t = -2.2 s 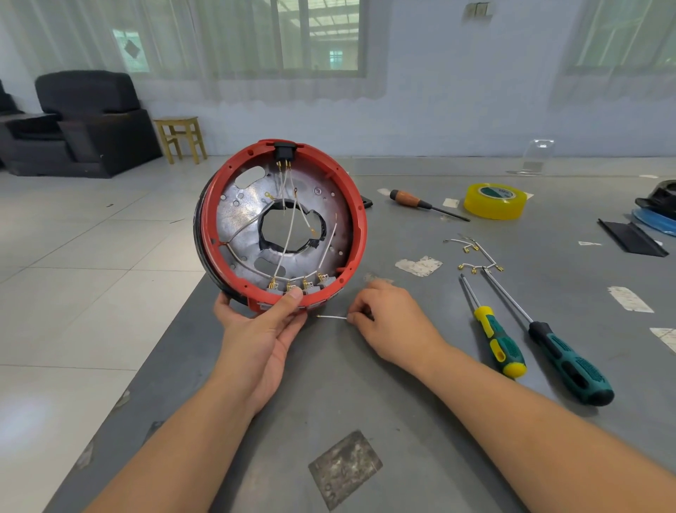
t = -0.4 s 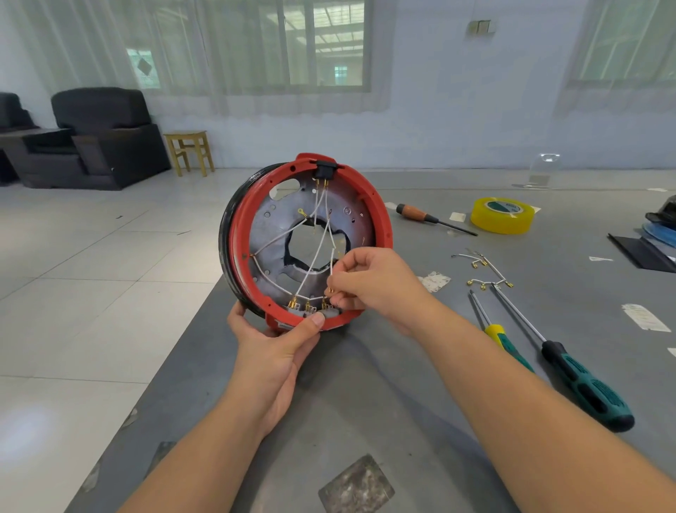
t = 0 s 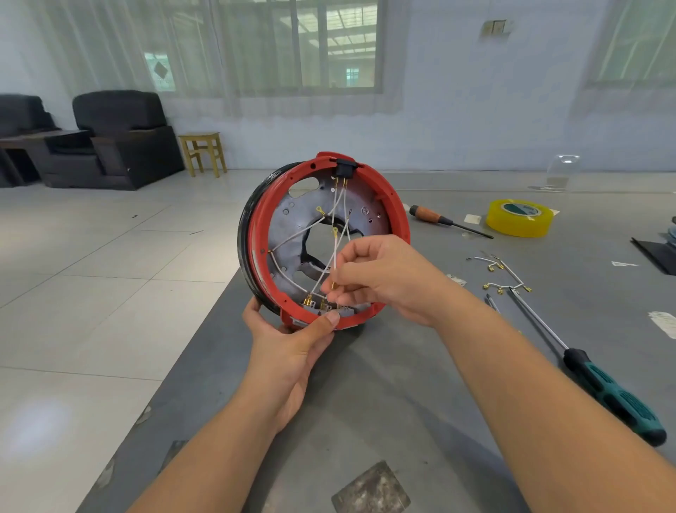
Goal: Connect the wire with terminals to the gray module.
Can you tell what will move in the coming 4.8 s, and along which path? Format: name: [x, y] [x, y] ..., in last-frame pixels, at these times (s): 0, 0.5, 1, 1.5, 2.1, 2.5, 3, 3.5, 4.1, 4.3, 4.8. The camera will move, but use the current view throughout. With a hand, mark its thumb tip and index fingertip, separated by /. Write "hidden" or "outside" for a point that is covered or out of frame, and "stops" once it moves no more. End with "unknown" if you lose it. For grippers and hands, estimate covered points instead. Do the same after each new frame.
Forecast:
round red and black appliance base: [323, 239] [336, 241] [339, 239] [342, 240] [345, 240] [344, 239] [343, 239] [341, 240] [343, 238] [339, 238] [321, 237]
short white wire with terminals: [335, 257] [337, 263] [341, 267] [342, 276] [345, 279] [343, 278] [334, 282] [331, 283] [332, 285] [330, 283] [314, 282]
left hand: [341, 321]/[282, 285] [341, 324]/[278, 274] [341, 325]/[283, 279] [343, 329]/[283, 279] [343, 331]/[283, 278] [342, 326]/[282, 280] [328, 326]/[295, 285] [314, 319]/[299, 286] [315, 316]/[301, 285] [313, 314]/[292, 284] [300, 304]/[279, 284]
right hand: [331, 278]/[335, 277] [336, 280]/[338, 272] [342, 289]/[337, 281] [334, 297]/[341, 285] [337, 299]/[341, 280] [336, 301]/[337, 280] [330, 302]/[326, 276] [327, 303]/[323, 279] [328, 306]/[325, 285] [325, 303]/[323, 275] [337, 330]/[350, 306]

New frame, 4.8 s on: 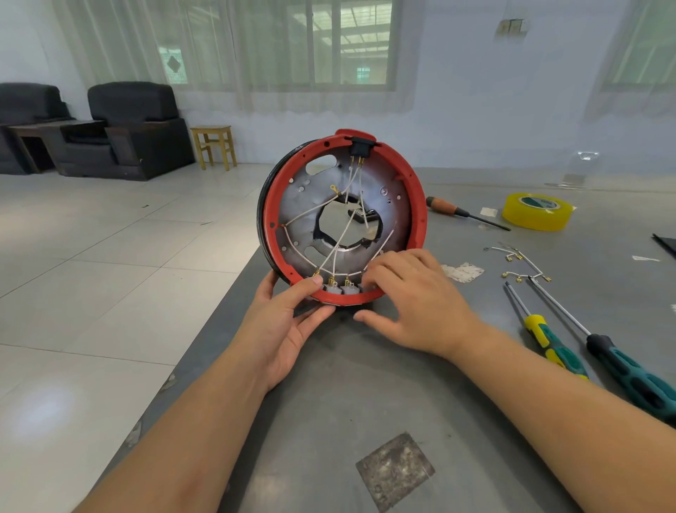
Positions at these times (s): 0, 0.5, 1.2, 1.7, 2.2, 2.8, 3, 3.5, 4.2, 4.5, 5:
round red and black appliance base: [342, 219] [345, 223] [367, 280] [364, 288] [364, 287] [362, 288] [368, 288] [374, 284] stops
left hand: [323, 280]/[300, 262] [343, 284]/[293, 257] [365, 277]/[332, 326] [361, 295]/[303, 309] [377, 311]/[376, 296] [381, 310]/[381, 303] [401, 280]/[397, 289] [539, 277]/[538, 272] [494, 251]/[492, 247] [497, 249]/[490, 250] [500, 245]/[498, 250]
right hand: [359, 307]/[372, 285] [360, 300]/[368, 286] [382, 301]/[386, 294] [384, 306]/[388, 301] [405, 305]/[401, 298] [403, 308]/[396, 294] [418, 271]/[406, 260] [542, 265]/[549, 268] [529, 265]/[530, 268] [533, 261]/[531, 263] [511, 253]/[515, 249]

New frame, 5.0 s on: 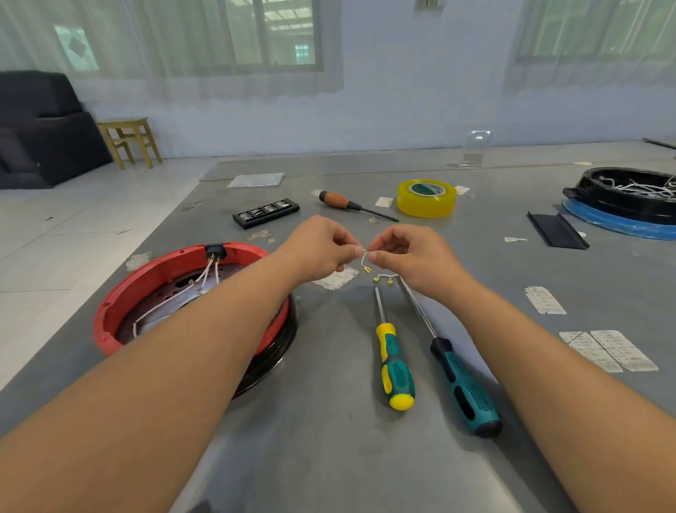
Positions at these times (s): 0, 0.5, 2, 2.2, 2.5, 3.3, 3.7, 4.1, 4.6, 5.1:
round red and black appliance base: [193, 315] [193, 315] [193, 315] [193, 315] [193, 322] [192, 284] [183, 268] [182, 262] [169, 254] [174, 252]
short white wire with terminals: [363, 258] [264, 257] [214, 281] [215, 268] [236, 266] [266, 244] [260, 237] [256, 239] [252, 229] [232, 251]
left hand: [357, 249]/[356, 254] [244, 263]/[245, 269] [204, 265]/[206, 268] [173, 262]/[178, 262] [132, 293]/[98, 288] [106, 295]/[120, 299] [163, 323]/[107, 285] [176, 333]/[130, 300] [182, 330]/[118, 303] [176, 332]/[123, 296]
right hand: [367, 256]/[370, 252] [253, 271]/[260, 262] [210, 277]/[223, 284] [221, 276]/[227, 287] [235, 285]/[236, 293] [257, 254]/[249, 256] [253, 246]/[249, 250] [245, 252]/[241, 260] [245, 243]/[245, 244] [207, 271]/[213, 268]

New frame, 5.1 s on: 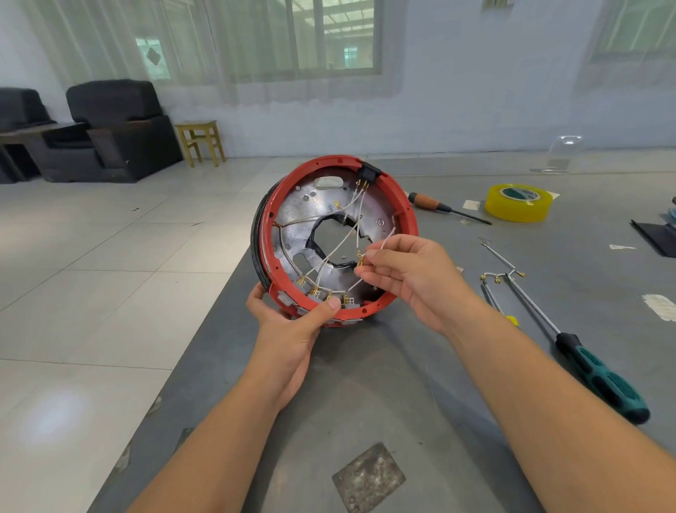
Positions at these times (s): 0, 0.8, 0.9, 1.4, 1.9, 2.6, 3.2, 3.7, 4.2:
round red and black appliance base: [335, 240] [348, 241] [350, 241] [362, 242] [357, 241] [353, 241] [355, 241] [357, 240] [348, 238]
short white wire with terminals: [384, 241] [374, 267] [371, 268] [367, 279] [366, 282] [359, 286] [359, 285] [354, 286] [352, 275]
left hand: [340, 306]/[284, 274] [346, 319]/[283, 267] [346, 322]/[285, 267] [349, 333]/[294, 274] [347, 328]/[293, 271] [341, 330]/[294, 277] [326, 317]/[305, 273] [324, 313]/[294, 272] [318, 300]/[303, 281]
right hand: [366, 257]/[371, 255] [351, 281]/[352, 278] [347, 282]/[349, 280] [340, 293]/[342, 293] [341, 297]/[342, 299] [338, 300]/[336, 302] [336, 299]/[335, 301] [349, 281]/[343, 275] [359, 275]/[370, 272]

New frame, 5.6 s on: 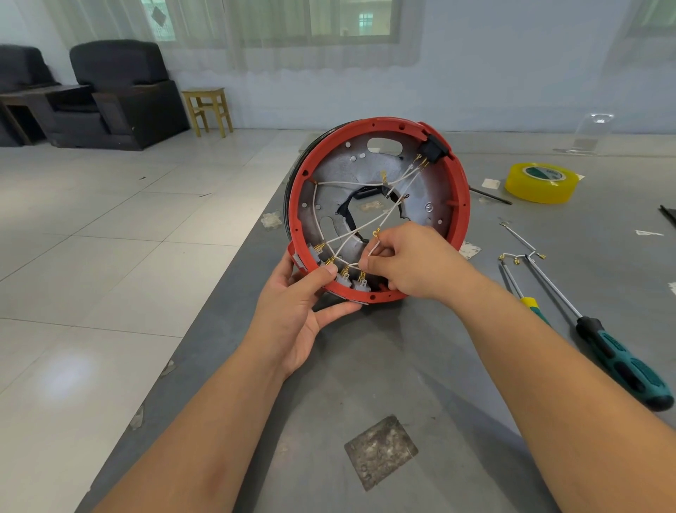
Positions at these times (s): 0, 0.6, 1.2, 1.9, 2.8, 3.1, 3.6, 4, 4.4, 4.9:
round red and black appliance base: [377, 212] [374, 212] [372, 212] [351, 213] [366, 268] stops
left hand: [337, 274]/[329, 250] [335, 273]/[328, 252] [335, 273]/[325, 253] [329, 258]/[316, 263] [351, 268]/[344, 270] [359, 275]/[354, 266] [375, 292]/[377, 281] [439, 261]/[436, 251] [516, 245]/[516, 242] [506, 256]/[506, 259]
right hand: [361, 261]/[369, 266] [363, 264]/[366, 267] [365, 268]/[369, 274] [362, 288]/[372, 270] [383, 295]/[392, 285] [385, 290]/[395, 288] [383, 290]/[396, 287] [503, 234]/[500, 233] [531, 246]/[535, 250] [533, 246]/[530, 250]

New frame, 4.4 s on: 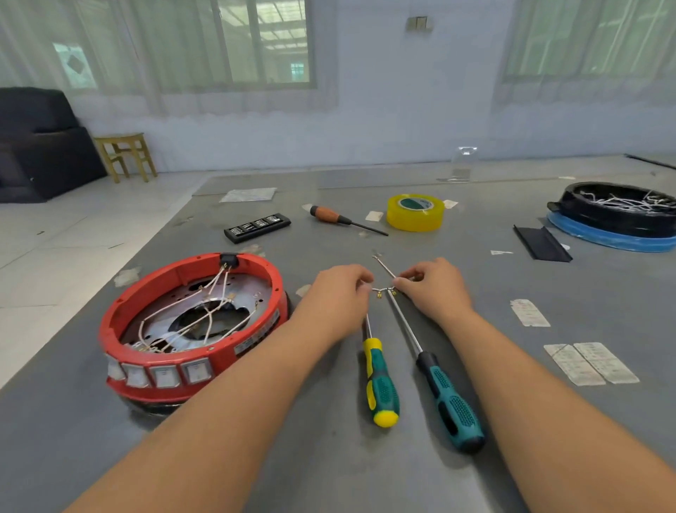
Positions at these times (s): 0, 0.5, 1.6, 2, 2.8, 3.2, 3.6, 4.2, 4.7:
long white wire with several brass terminals: [392, 278] [389, 285] [367, 257] [276, 266] [193, 264] [206, 265] [196, 270] stops
left hand: [364, 283]/[370, 278] [370, 291]/[370, 294] [340, 275]/[349, 265] [226, 277]/[202, 278] [168, 305]/[159, 286] [160, 303]/[163, 302] [160, 299]/[156, 307] [173, 303]/[165, 306] [173, 310]/[170, 313]
right hand: [392, 279]/[399, 281] [397, 277]/[398, 281] [359, 264]/[362, 268] [256, 279]/[259, 278] [183, 281]/[181, 254] [178, 294]/[179, 299] [182, 305]/[180, 310] [183, 305]/[185, 311] [186, 308]/[186, 315]

